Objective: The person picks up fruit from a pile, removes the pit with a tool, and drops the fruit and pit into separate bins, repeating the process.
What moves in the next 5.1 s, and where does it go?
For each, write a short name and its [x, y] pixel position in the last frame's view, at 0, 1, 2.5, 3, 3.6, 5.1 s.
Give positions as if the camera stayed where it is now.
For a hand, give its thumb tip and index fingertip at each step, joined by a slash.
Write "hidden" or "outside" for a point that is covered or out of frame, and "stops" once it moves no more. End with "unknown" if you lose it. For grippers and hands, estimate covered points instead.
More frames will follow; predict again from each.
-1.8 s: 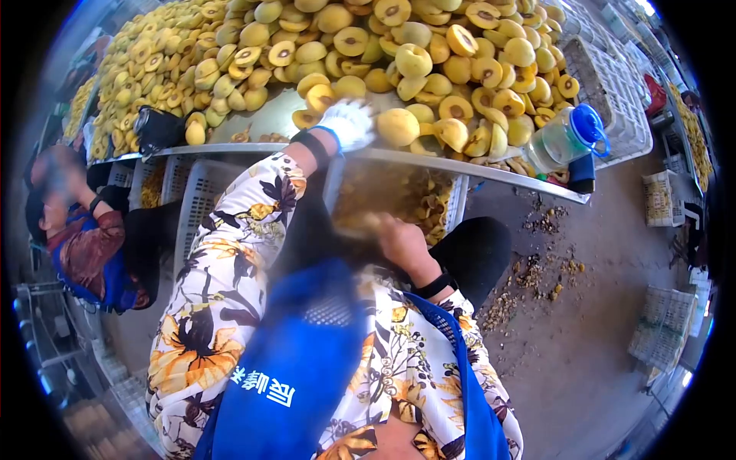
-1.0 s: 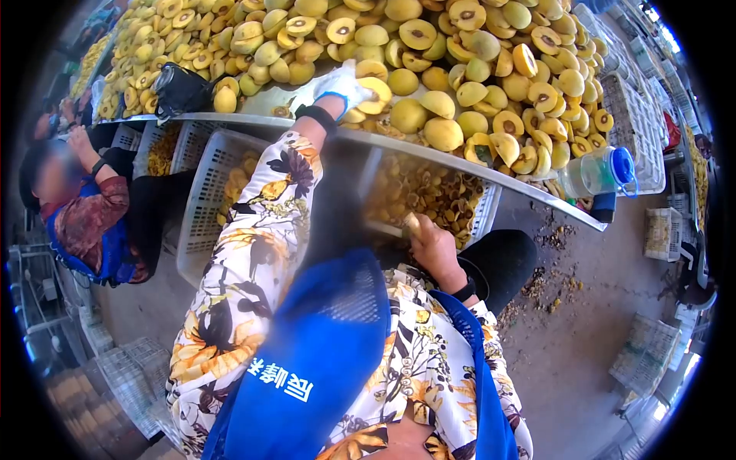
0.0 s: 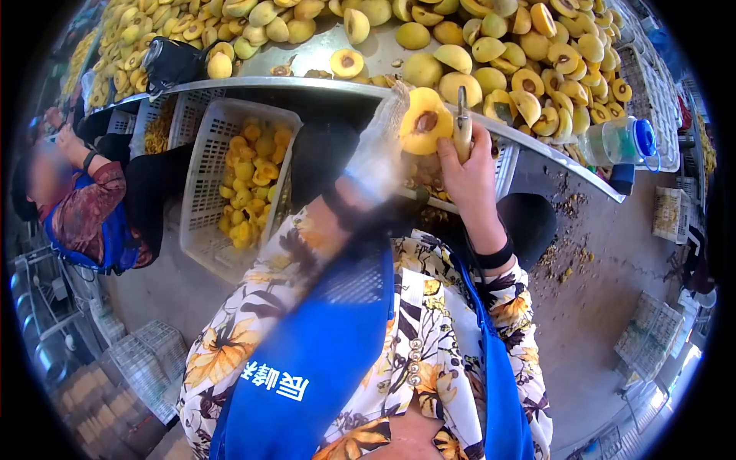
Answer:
wooden-handled pitting tool: [462, 127] [430, 167] [409, 171] [435, 165] [442, 164] [424, 163]
yellow peach half: [423, 121] [427, 141] [424, 145] [378, 119] hidden hidden
small yellow peach half: [346, 62] [346, 62] [346, 62] [346, 62] [346, 62] [416, 133]
left hand: [398, 103]/[414, 102] [426, 133]/[429, 109] [411, 112]/[415, 117] [376, 111]/[371, 99] [258, 91]/[235, 82] [409, 110]/[417, 114]
right hand: [445, 139]/[463, 127] [422, 189]/[436, 183] [392, 201]/[398, 195] [426, 186]/[439, 177] [426, 178]/[435, 168] [420, 182]/[433, 177]

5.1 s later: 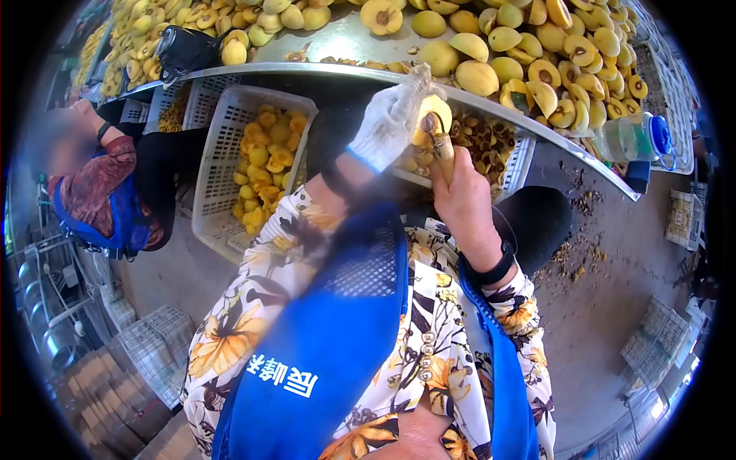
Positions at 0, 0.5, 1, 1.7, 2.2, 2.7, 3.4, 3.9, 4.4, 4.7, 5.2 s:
wooden-handled pitting tool: [440, 147] [438, 160] [424, 168] [441, 163] [482, 141] [470, 98] [460, 135] [452, 142] [436, 148] [434, 149] [429, 145]
small yellow peach half: [432, 118] [428, 127] [432, 138] hidden hidden hidden hidden hidden hidden hidden hidden
yellow peach half: [382, 15] [382, 15] [382, 15] [382, 15] [413, 21] [425, 117] [453, 108] [454, 114] [445, 119] [448, 123] [441, 117]
left hand: [425, 93]/[434, 98] [437, 109]/[449, 101] [434, 125]/[439, 102] [283, 71]/[256, 64] [434, 17]/[417, 9] [420, 92]/[428, 88] [450, 113]/[444, 81] [454, 120]/[453, 88] [437, 107]/[432, 86] [440, 115]/[439, 90] [433, 95]/[436, 92]
right hand: [436, 167]/[448, 162] [427, 178]/[434, 172] [407, 190]/[411, 188] [432, 180]/[436, 175] [456, 149]/[478, 131] [452, 119]/[466, 100] [446, 154]/[462, 150] [441, 162]/[454, 158] [424, 166]/[427, 160] [418, 172]/[421, 167] [416, 171]/[414, 163]

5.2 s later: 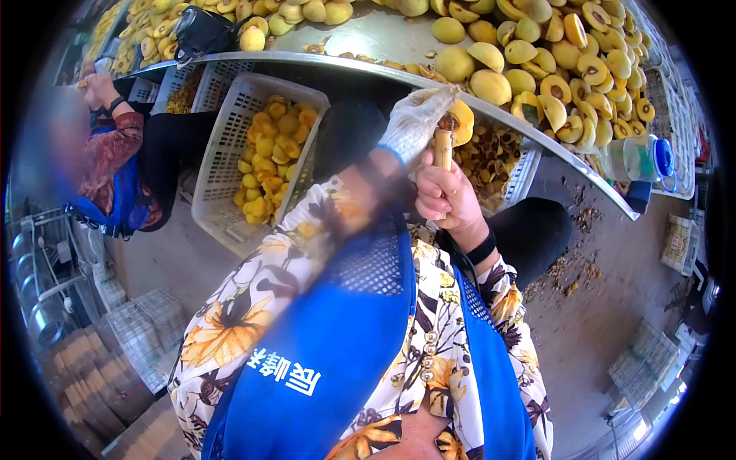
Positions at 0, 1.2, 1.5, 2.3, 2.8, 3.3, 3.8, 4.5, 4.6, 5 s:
wooden-handled pitting tool: [443, 146] [456, 142] [416, 144] [454, 155] [466, 156] [473, 127] [476, 138] [452, 150] [447, 151] [444, 160]
yellow peach half: [457, 121] [395, 106] [421, 114] [337, 104] hidden hidden hidden hidden hidden hidden
greenish-yellow peach half: [454, 63] [454, 63] [454, 63] [454, 63] [450, 65] [444, 69] [466, 117] [455, 114] [453, 121] [456, 135]
left hand: [451, 98]/[453, 96] [392, 90]/[394, 82] [409, 108]/[407, 84] [324, 84]/[339, 87] [474, 79]/[469, 50] [417, 31]/[453, 46] [476, 112]/[467, 88] [452, 98]/[455, 88] [450, 105]/[451, 95] [458, 116]/[464, 108]
right hand: [428, 170]/[427, 162] [440, 156]/[446, 153] [406, 168]/[411, 164] [455, 169]/[463, 166] [460, 171]/[470, 163] [462, 143]/[474, 131] [464, 157]/[477, 157] [436, 167]/[442, 160] [435, 168]/[441, 161] [435, 174]/[441, 164]

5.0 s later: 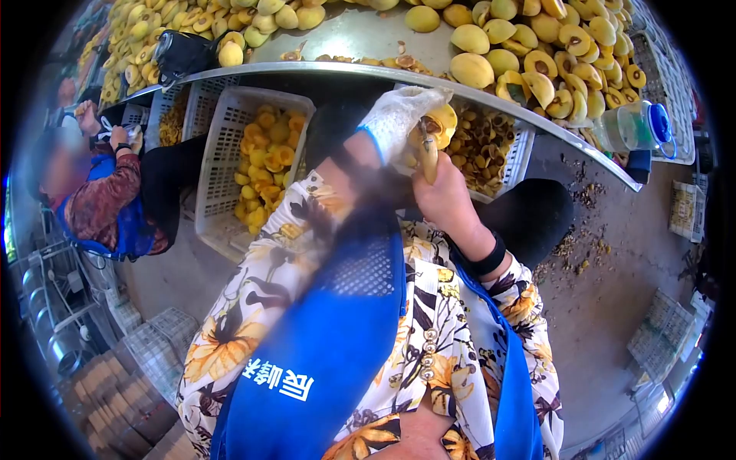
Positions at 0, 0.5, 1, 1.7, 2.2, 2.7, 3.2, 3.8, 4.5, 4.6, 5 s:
wooden-handled pitting tool: [428, 152] [425, 149] [440, 160] [498, 141] [481, 110] [483, 114] [452, 129] [444, 142] stops
greenish-yellow peach half: [437, 125] [439, 119] [278, 117] hidden hidden hidden hidden hidden hidden hidden hidden
large yellow peach half: [471, 70] [471, 70] [471, 70] [469, 57] [442, 117] [458, 99] [433, 106] [426, 114] [439, 117] [437, 116] [447, 114]
left hand: [435, 105]/[442, 96] [433, 86]/[433, 91] [264, 87]/[259, 89] [491, 52]/[480, 52] [428, 128]/[437, 86] [453, 115]/[444, 80] [432, 90]/[435, 78] [433, 111]/[440, 96] [443, 122]/[453, 97] [448, 133]/[454, 99] [441, 90]/[440, 86]
right hand: [420, 167]/[426, 157] [407, 176]/[409, 171] [431, 177]/[442, 170] [479, 152]/[492, 142] [456, 114]/[458, 113] [459, 110]/[457, 116] [440, 149]/[454, 145] [441, 165]/[450, 157] [442, 165]/[452, 159] [440, 164]/[450, 156] [425, 160]/[428, 158]

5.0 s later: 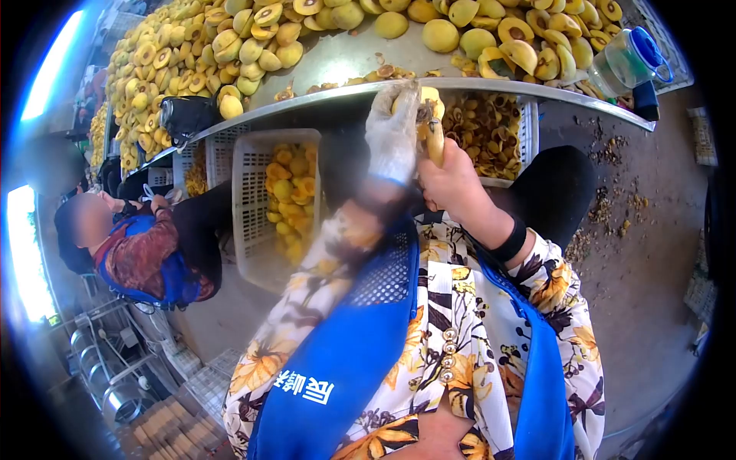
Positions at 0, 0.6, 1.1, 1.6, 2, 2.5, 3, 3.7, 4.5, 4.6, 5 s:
wooden-handled pitting tool: [435, 138] [422, 144] [412, 144] [409, 152] [401, 151] [409, 135] [460, 113] [439, 102] [478, 141] [482, 132] [425, 108]
large yellow peach half: [429, 110] [422, 116] [413, 113] [421, 123] [415, 115] [399, 108] [383, 120] [376, 138] hidden hidden hidden
small greenish-yellow peach half: [391, 24] [391, 24] [391, 24] [391, 24] [391, 24] [391, 24] [391, 24] [391, 24] [393, 52] [394, 57] [396, 81]
left hand: [413, 89]/[414, 85] [409, 86]/[419, 89] [390, 82]/[395, 88] [402, 90]/[410, 97] [388, 93]/[397, 95] [401, 103]/[397, 95] [343, 106]/[364, 101] [348, 125]/[353, 110] [405, 18]/[395, 4] [407, 21]/[395, 5] [373, 57]/[396, 55]
right hand: [421, 161]/[424, 157] [413, 161]/[419, 159] [408, 169]/[410, 161] [397, 185]/[401, 176] [393, 181]/[398, 176] [403, 166]/[397, 161] [441, 135]/[451, 124] [426, 122]/[428, 124] [469, 157]/[476, 148] [474, 150]/[482, 140] [421, 129]/[434, 120]

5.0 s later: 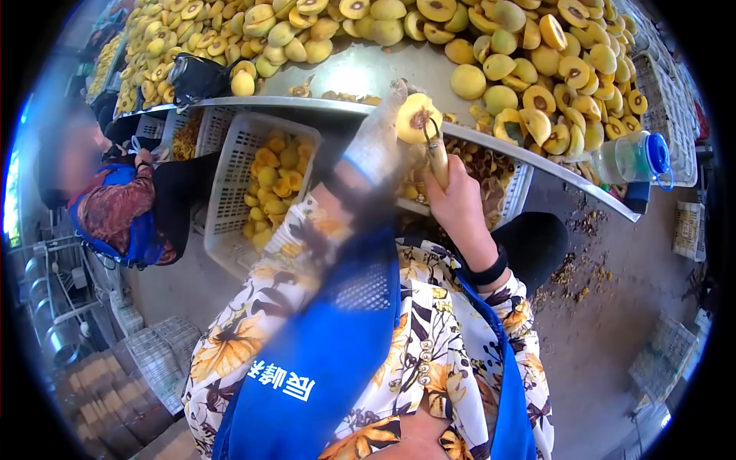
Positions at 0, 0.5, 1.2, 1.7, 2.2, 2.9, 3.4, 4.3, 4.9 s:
wooden-handled pitting tool: [437, 155] [446, 168] [428, 175] [427, 182] [440, 195] [487, 183] [470, 165] [485, 151] [449, 179]
small greenish-yellow peach half: [417, 120] [444, 139] [433, 145] [441, 152] [318, 138] hidden hidden hidden hidden
pale yellow peach half: [467, 82] [467, 82] [467, 82] [467, 82] [467, 82] [468, 93] [436, 147] [449, 150] [437, 154]
left hand: [408, 95]/[429, 98] [442, 133]/[438, 121] [432, 133]/[428, 121] [439, 125]/[441, 132] [309, 118]/[312, 115] [484, 85]/[480, 78] [453, 156]/[452, 127] [441, 153]/[440, 125] [448, 149]/[439, 125]
right hand: [427, 174]/[441, 168] [435, 188]/[450, 186] [416, 195]/[425, 192] [409, 205]/[412, 200] [433, 210]/[437, 208] [472, 197]/[478, 191] [452, 179]/[468, 175] [458, 156]/[459, 157] [434, 197]/[450, 191]

